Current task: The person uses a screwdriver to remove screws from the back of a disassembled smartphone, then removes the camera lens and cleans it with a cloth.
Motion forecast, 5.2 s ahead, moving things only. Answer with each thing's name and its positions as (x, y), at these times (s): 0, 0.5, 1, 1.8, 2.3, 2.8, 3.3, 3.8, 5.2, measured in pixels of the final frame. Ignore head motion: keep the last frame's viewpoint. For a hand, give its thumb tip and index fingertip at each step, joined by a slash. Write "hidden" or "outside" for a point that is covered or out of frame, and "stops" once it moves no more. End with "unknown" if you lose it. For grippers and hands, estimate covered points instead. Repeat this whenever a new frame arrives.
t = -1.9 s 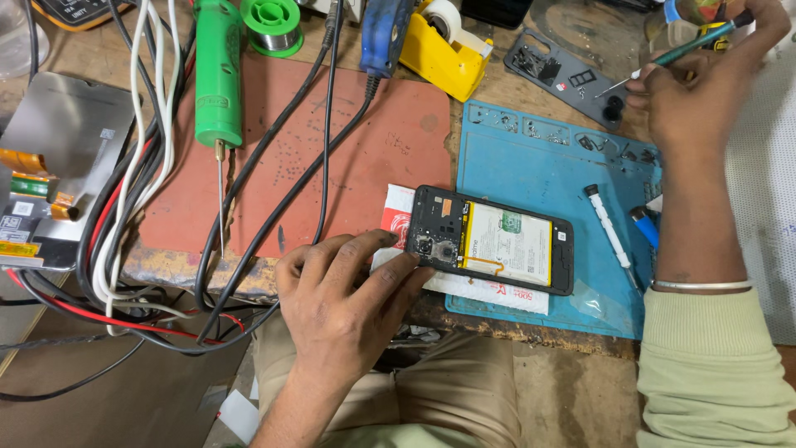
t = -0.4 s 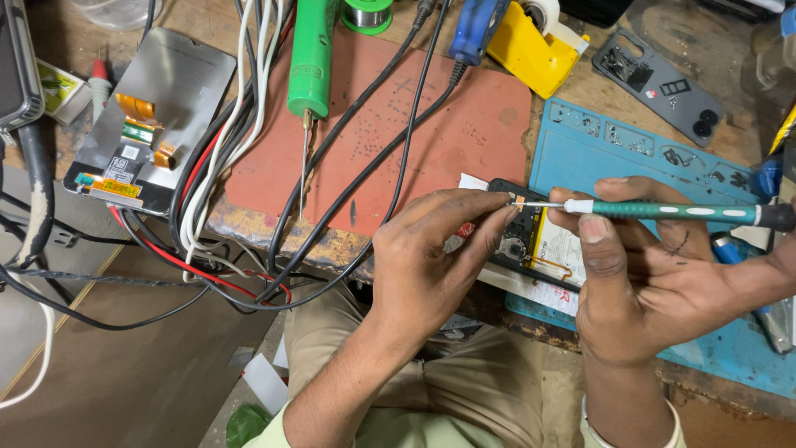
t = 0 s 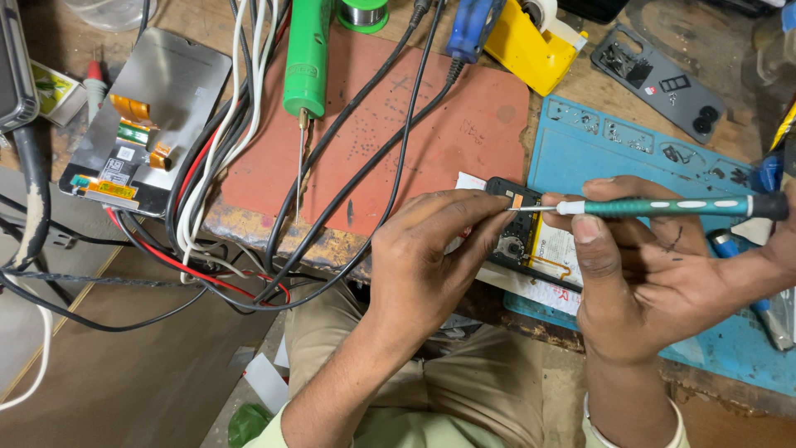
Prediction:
green precision screwdriver: (653, 208) (652, 196) (599, 168) (602, 184) (596, 186) (590, 190) (612, 184) (604, 186) (533, 190)
opened black smartphone: (537, 241) (542, 245) (537, 260) (543, 283) (537, 282) (531, 278) (539, 270) (529, 272) (516, 271)
left hand: (501, 222)/(499, 200) (499, 234)/(489, 220) (480, 215)/(467, 207) (480, 241)/(468, 231) (476, 241)/(464, 233) (476, 240)/(464, 232) (505, 261)/(495, 235) (490, 258)/(478, 239) (487, 297)/(483, 280)
right hand: (588, 233)/(743, 217) (597, 223)/(762, 196) (554, 188)/(686, 142) (562, 187)/(695, 143) (554, 189)/(685, 149) (546, 191)/(680, 155) (567, 195)/(703, 164) (563, 208)/(690, 174) (505, 210)/(573, 162)

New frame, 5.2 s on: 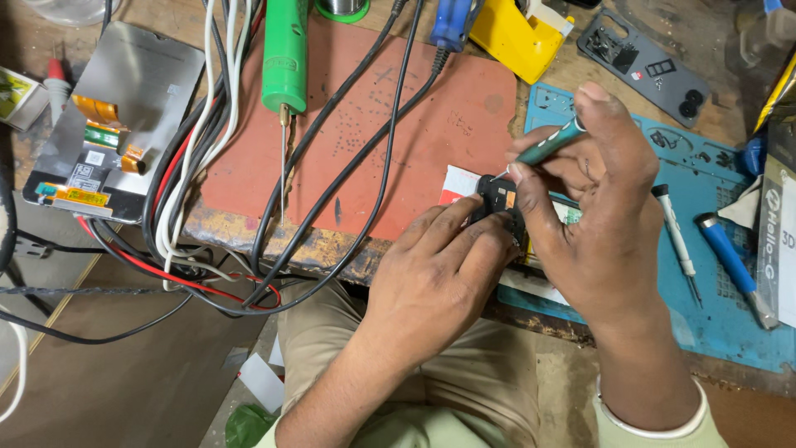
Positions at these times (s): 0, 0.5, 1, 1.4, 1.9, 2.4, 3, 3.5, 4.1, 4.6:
green precision screwdriver: (547, 146) (576, 146) (578, 147) (582, 134) (681, 107) (769, 40) outside (636, 222) (626, 238) (665, 204)
opened black smartphone: (529, 230) (548, 251) (555, 255) (559, 253) (582, 253) (587, 242) (566, 243) (551, 220) (541, 219) (540, 238)
left hand: (501, 258)/(497, 242) (500, 265)/(504, 245) (511, 265)/(511, 247) (525, 263)/(516, 249) (529, 255)/(519, 242) (531, 248)/(522, 235) (509, 248)/(499, 232) (509, 253)/(497, 239) (501, 255)/(492, 238) (518, 282)/(487, 218)
right hand: (517, 170)/(591, 111) (532, 172)/(635, 98) (532, 181)/(623, 116) (551, 174)/(642, 98) (644, 141)/outside (742, 65)/(776, 30) (791, 85)/outside (588, 244)/(751, 209) (560, 247)/(721, 228) (611, 232)/(764, 205)

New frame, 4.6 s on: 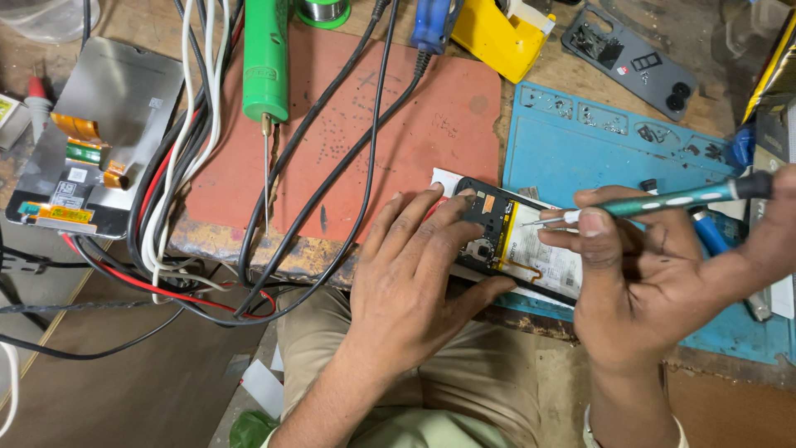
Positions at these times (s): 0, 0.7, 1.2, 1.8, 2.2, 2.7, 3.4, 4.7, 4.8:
green precision screwdriver: (647, 204) (569, 157) (558, 170) (551, 170) (568, 170) (558, 175) (567, 162) (764, 63) (745, 73)
opened black smartphone: (526, 241) (516, 248) (515, 257) (532, 263) (532, 263) (536, 262) (545, 262) stops
left hand: (506, 285)/(473, 223) (514, 308)/(459, 229) (516, 313)/(469, 233) (526, 315)/(470, 220) (521, 312)/(478, 227) (530, 319)/(481, 231) (531, 313)/(487, 218) (523, 308)/(473, 243) (522, 309)/(471, 245)
right hand: (597, 233)/(742, 204) (534, 181)/(643, 143) (523, 187)/(627, 143) (528, 186)/(613, 136) (520, 193)/(639, 142) (522, 206)/(622, 156) (523, 195)/(629, 131) (736, 92)/outside (721, 99)/outside

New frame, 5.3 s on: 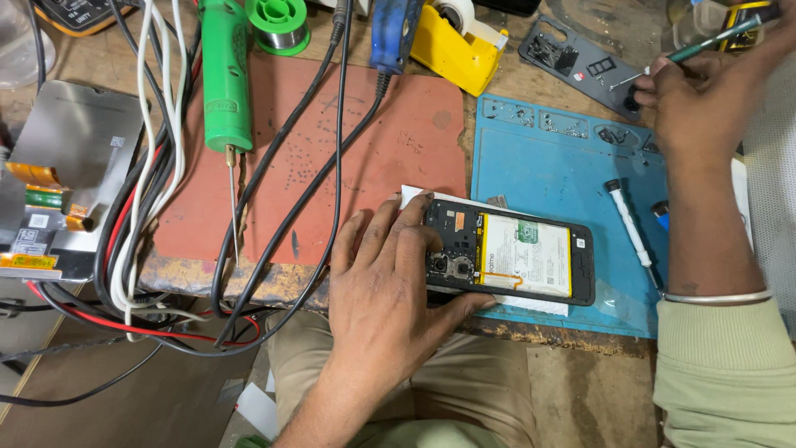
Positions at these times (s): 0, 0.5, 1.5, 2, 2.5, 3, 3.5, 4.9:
green precision screwdriver: (694, 50) (705, 89) (546, 185) (568, 197) (567, 210) (597, 202) (568, 221) (570, 225)
opened black smartphone: (509, 251) (505, 248) (494, 241) (495, 240) (493, 234) stops
left hand: (486, 300)/(430, 242) (485, 294)/(429, 228) (464, 252)/(455, 239) (459, 252)/(449, 242) (461, 255)/(446, 244) (461, 255)/(447, 244) (458, 256)/(445, 244) (463, 258)/(441, 250)
right hand: (676, 74)/(765, 19) (672, 111)/(785, 56) (532, 203)/(605, 133) (532, 222)/(657, 156) (515, 233)/(656, 176) (548, 224)/(687, 164) (523, 245)/(664, 206) (530, 244)/(652, 209)

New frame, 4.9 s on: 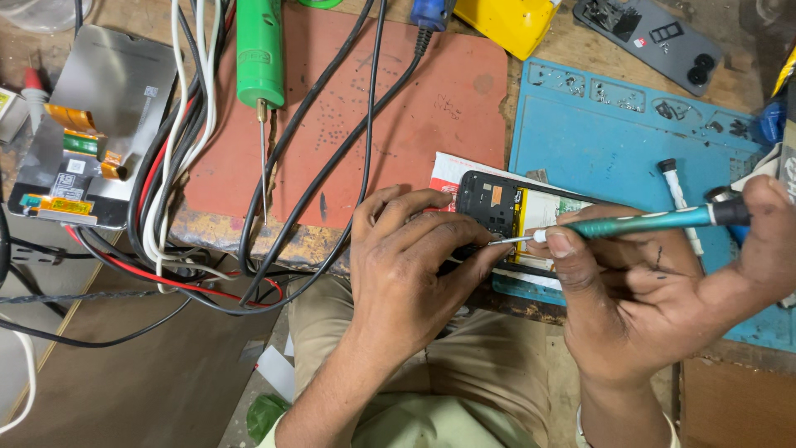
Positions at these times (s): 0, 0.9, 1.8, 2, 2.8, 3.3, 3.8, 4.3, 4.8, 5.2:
green precision screwdriver: (622, 225) (645, 230) (660, 336) (653, 332) (611, 211) (771, 232) (727, 239) (712, 237) (696, 211) (685, 202)
opened black smartphone: (539, 225) (541, 225) (548, 227) (548, 227) (548, 227) (545, 231) (525, 227) (522, 223) (522, 218) (524, 215)
flat white and red packet: (445, 178) (445, 178) (445, 178) (445, 178) (445, 178) (446, 203) (430, 189) stops
left hand: (502, 250)/(479, 240) (495, 253)/(487, 234) (420, 309)/(436, 286) (434, 307)/(446, 286) (480, 253)/(473, 219) (590, 318)/(575, 312) (569, 310)/(558, 300) (561, 304)/(554, 296) (559, 298)/(557, 288) (580, 283)/(571, 260)
right hand: (573, 241)/(722, 215) (589, 254)/(736, 228) (594, 308)/(528, 319) (588, 309)/(522, 314) (609, 228)/(699, 191) (748, 242)/outside (671, 249)/outside (655, 244)/outside (647, 225)/outside (632, 229)/(786, 177)

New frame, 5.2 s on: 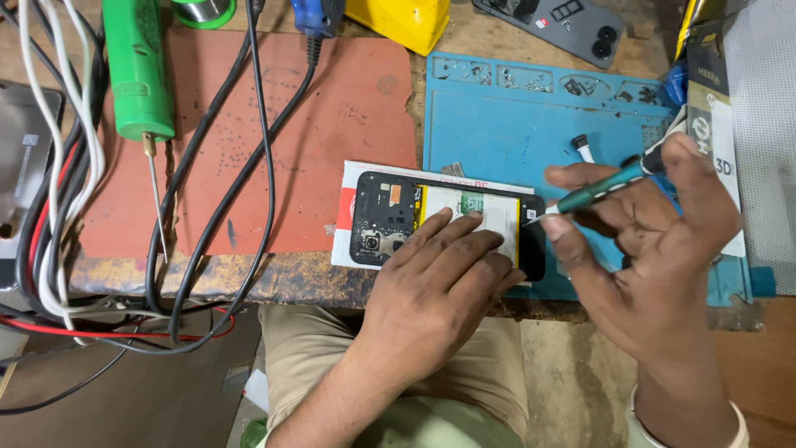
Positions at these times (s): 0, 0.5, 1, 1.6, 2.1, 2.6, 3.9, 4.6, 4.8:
green precision screwdriver: (597, 190) (602, 203) (610, 199) (650, 244) (643, 255) (667, 232) (622, 210) (613, 200) (607, 203)
left hand: (517, 282)/(504, 261) (497, 264)/(493, 242) (505, 267)/(498, 247) (506, 265)/(496, 249) (506, 272)/(497, 256) (530, 305)/(524, 243) (525, 293)/(520, 249) (523, 290)/(517, 245) (522, 288)/(513, 247)
right hand: (558, 221)/(676, 158) (571, 230)/(675, 171) (570, 228)/(682, 164) (581, 253)/(725, 219) (570, 263)/(696, 248) (614, 256)/(756, 255) (589, 228)/(692, 189) (580, 228)/(680, 176) (579, 220)/(678, 159)

